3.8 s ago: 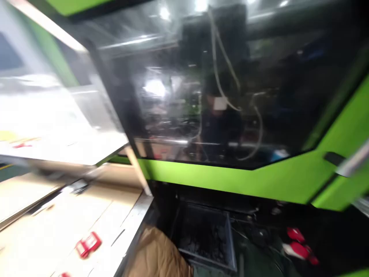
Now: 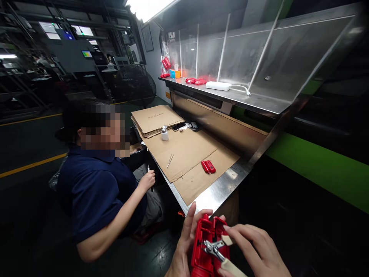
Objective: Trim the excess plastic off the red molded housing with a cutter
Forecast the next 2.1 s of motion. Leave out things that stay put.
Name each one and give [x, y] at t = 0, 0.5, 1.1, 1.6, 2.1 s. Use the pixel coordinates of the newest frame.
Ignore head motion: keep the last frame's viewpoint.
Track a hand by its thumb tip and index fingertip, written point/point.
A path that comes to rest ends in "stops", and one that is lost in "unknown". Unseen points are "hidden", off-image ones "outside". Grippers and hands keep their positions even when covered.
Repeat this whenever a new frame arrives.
red molded plastic housing: [208, 250] [214, 257] [208, 242] [209, 259] [209, 262]
cream-handled cutter: hidden [225, 257] [252, 261] [229, 273] outside
left hand: [196, 255]/[192, 207] outside/[206, 215] [198, 229]/[212, 198] [178, 166]/[187, 163] [175, 158]/[180, 157]

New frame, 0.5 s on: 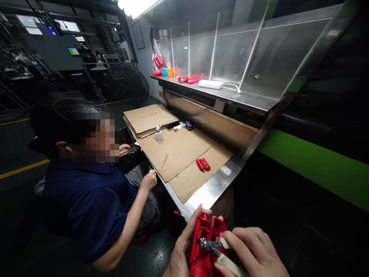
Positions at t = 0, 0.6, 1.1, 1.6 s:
red molded plastic housing: [206, 250] [201, 237] [204, 254] [205, 257]
cream-handled cutter: [218, 250] [243, 251] [220, 264] [221, 274]
left hand: [206, 272]/[199, 211] [192, 225]/[206, 195] [172, 165]/[181, 162] [169, 158]/[175, 156]
right hand: [221, 258]/[223, 234] [250, 265]/[245, 225] outside/[223, 239] outside/[225, 249]

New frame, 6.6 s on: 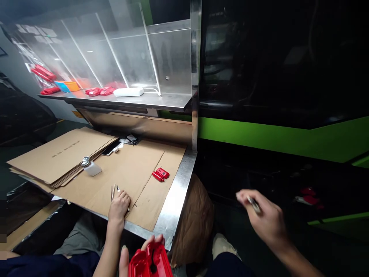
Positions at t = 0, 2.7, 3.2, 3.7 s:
red molded plastic housing: [150, 265] hidden hidden [183, 211]
cream-handled cutter: [254, 204] hidden hidden [224, 185]

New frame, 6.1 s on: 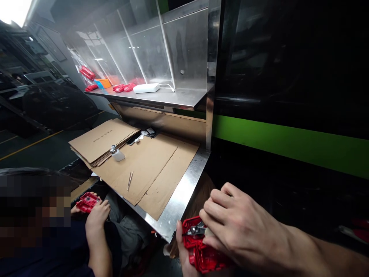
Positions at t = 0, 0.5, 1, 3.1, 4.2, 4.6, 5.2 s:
red molded plastic housing: hidden [207, 225] [210, 243] hidden hidden hidden hidden
cream-handled cutter: [199, 231] [211, 242] [273, 196] [198, 218] [206, 208] [217, 211] [247, 199]
right hand: [200, 231]/[211, 227] [208, 255]/[214, 237] [242, 193]/[248, 196] [199, 222]/[200, 214] [203, 213]/[207, 208] [211, 212]/[217, 219] [236, 195]/[240, 202]

